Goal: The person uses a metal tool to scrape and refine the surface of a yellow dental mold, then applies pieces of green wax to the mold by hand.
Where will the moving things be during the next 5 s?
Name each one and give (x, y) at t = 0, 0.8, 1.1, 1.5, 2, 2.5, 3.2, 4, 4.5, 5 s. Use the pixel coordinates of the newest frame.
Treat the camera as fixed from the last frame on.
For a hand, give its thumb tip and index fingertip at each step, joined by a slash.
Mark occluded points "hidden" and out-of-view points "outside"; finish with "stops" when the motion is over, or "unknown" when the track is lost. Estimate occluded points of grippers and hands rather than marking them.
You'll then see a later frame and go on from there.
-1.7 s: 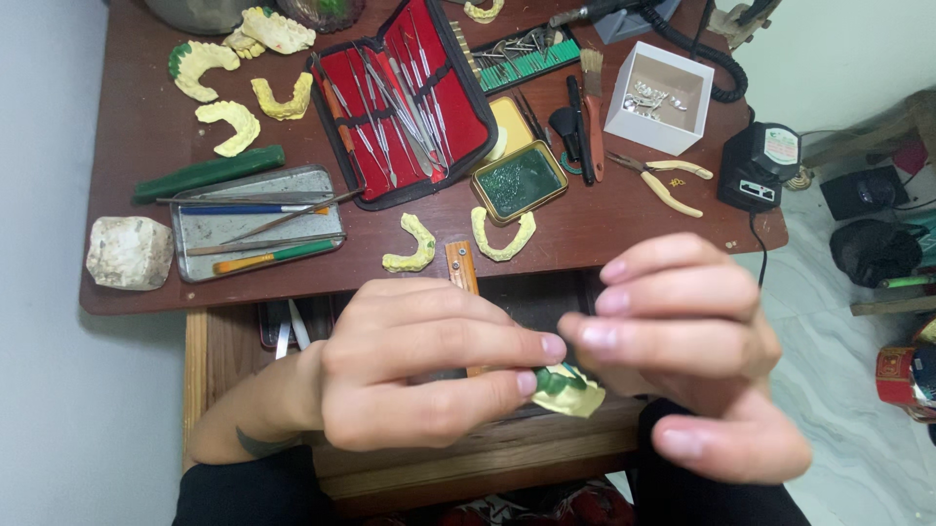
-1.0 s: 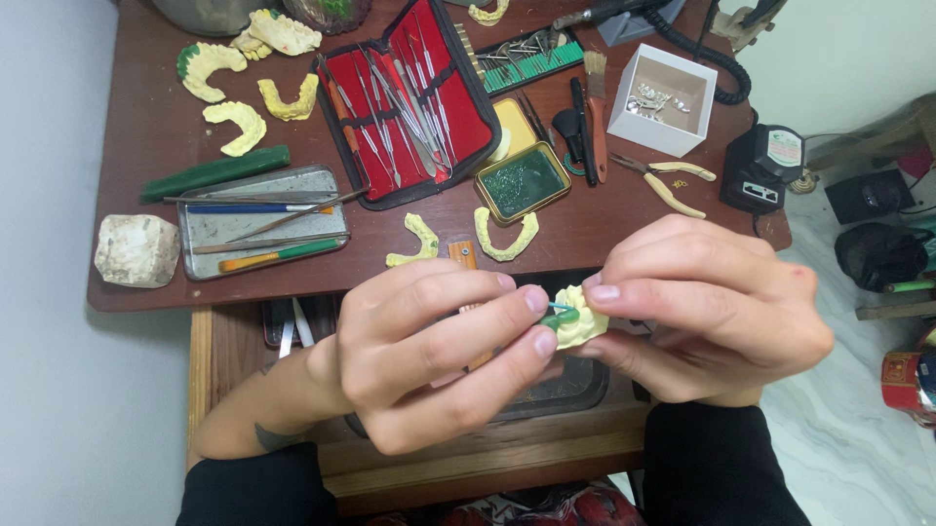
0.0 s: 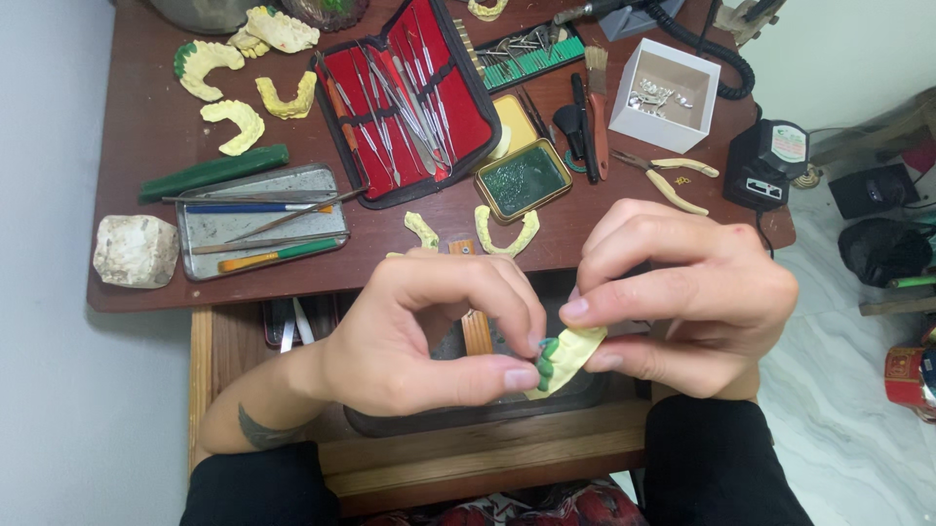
yellow dental mold with green wax: (565, 359) (568, 359) (565, 319) (573, 301) (531, 241) (514, 227) (525, 251) (516, 258) (462, 229) (407, 216)
black electric wax carving pen: hidden hidden hidden hidden hidden hidden hidden hidden (798, 380) (919, 311)
left hand: (535, 379)/(524, 354) (537, 388)/(518, 360) (536, 340)/(527, 295) (537, 322)/(542, 288) (505, 260)/(503, 254) (486, 250)/(485, 239) (479, 273)/(493, 259) (479, 281)/(477, 270) (424, 268)/(425, 240) (351, 253)/(368, 225)
right hand: (586, 361)/(570, 311) (590, 369)/(571, 312) (588, 330)/(578, 276) (594, 312)/(573, 259) (852, 195)/(876, 188) (723, 326)/(707, 312) (705, 335)/(701, 324) (727, 317)/(731, 313) (811, 367)/(818, 370) outside/(935, 317)

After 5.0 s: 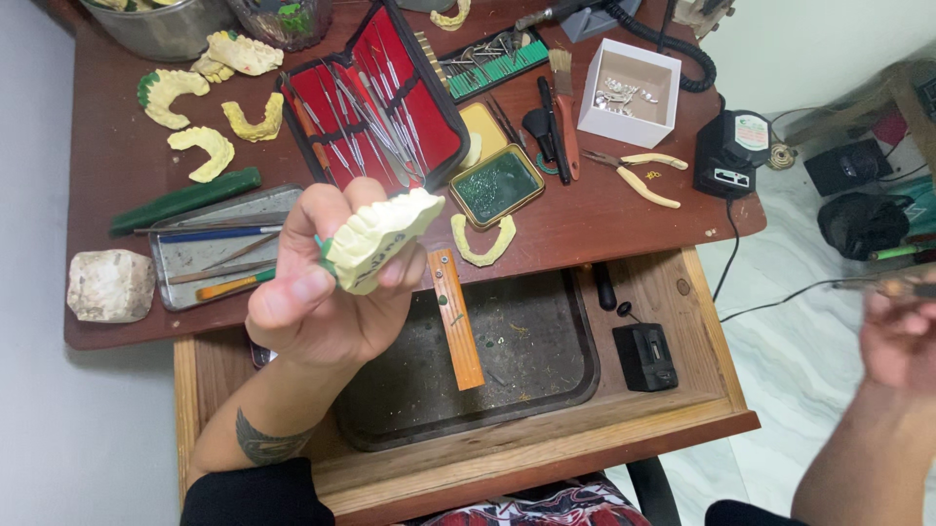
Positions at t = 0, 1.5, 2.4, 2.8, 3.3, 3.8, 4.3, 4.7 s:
yellow dental mold with green wax: (379, 240) (468, 284) (407, 265) (340, 254) (341, 265) (333, 270) stops
plain yellow dental mold: (484, 248) (484, 248) (484, 248) (484, 248) (484, 248) (498, 238) (237, 91) (158, 156)
black electric wax carving pen: (892, 286) (581, 178) (595, 187) (598, 189) (601, 192) (604, 195) (607, 191) (600, 187)
left hand: (324, 282)/(339, 253) (451, 295)/(453, 283) (378, 280)/(387, 266) (345, 279)/(336, 274) (350, 285)/(335, 274) (484, 263)/(482, 267) (237, 135)/(217, 139) (143, 170)/(148, 169)
right hand: (935, 272)/(908, 292) (544, 185)/(553, 176) (557, 187)/(568, 176) (559, 191)/(571, 183) (563, 194)/(576, 187) (566, 195)/(579, 189) (572, 188)/(586, 185) (571, 189)/(588, 182)

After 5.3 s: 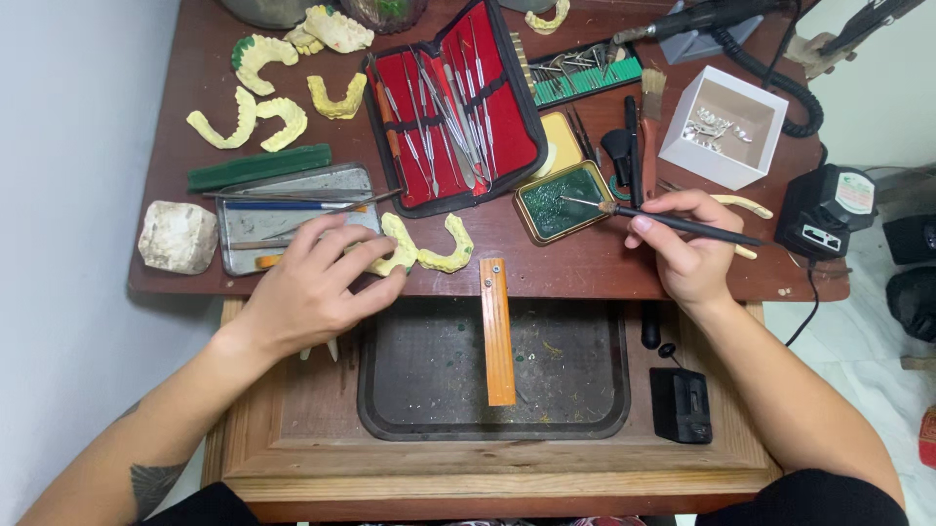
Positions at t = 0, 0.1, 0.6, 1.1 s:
yellow dental mold with green wax: (395, 251) (395, 253) (392, 252) (450, 298)
black electric wax carving pen: (673, 222) (672, 224) (670, 225) (653, 216)
left hand: (393, 274)/(397, 277) (392, 275)/(406, 279) (386, 295)/(404, 281) (439, 305)/(448, 285)
right hand: (634, 219)/(646, 212) (635, 220)/(647, 213) (631, 223)/(643, 216) (612, 214)/(620, 206)

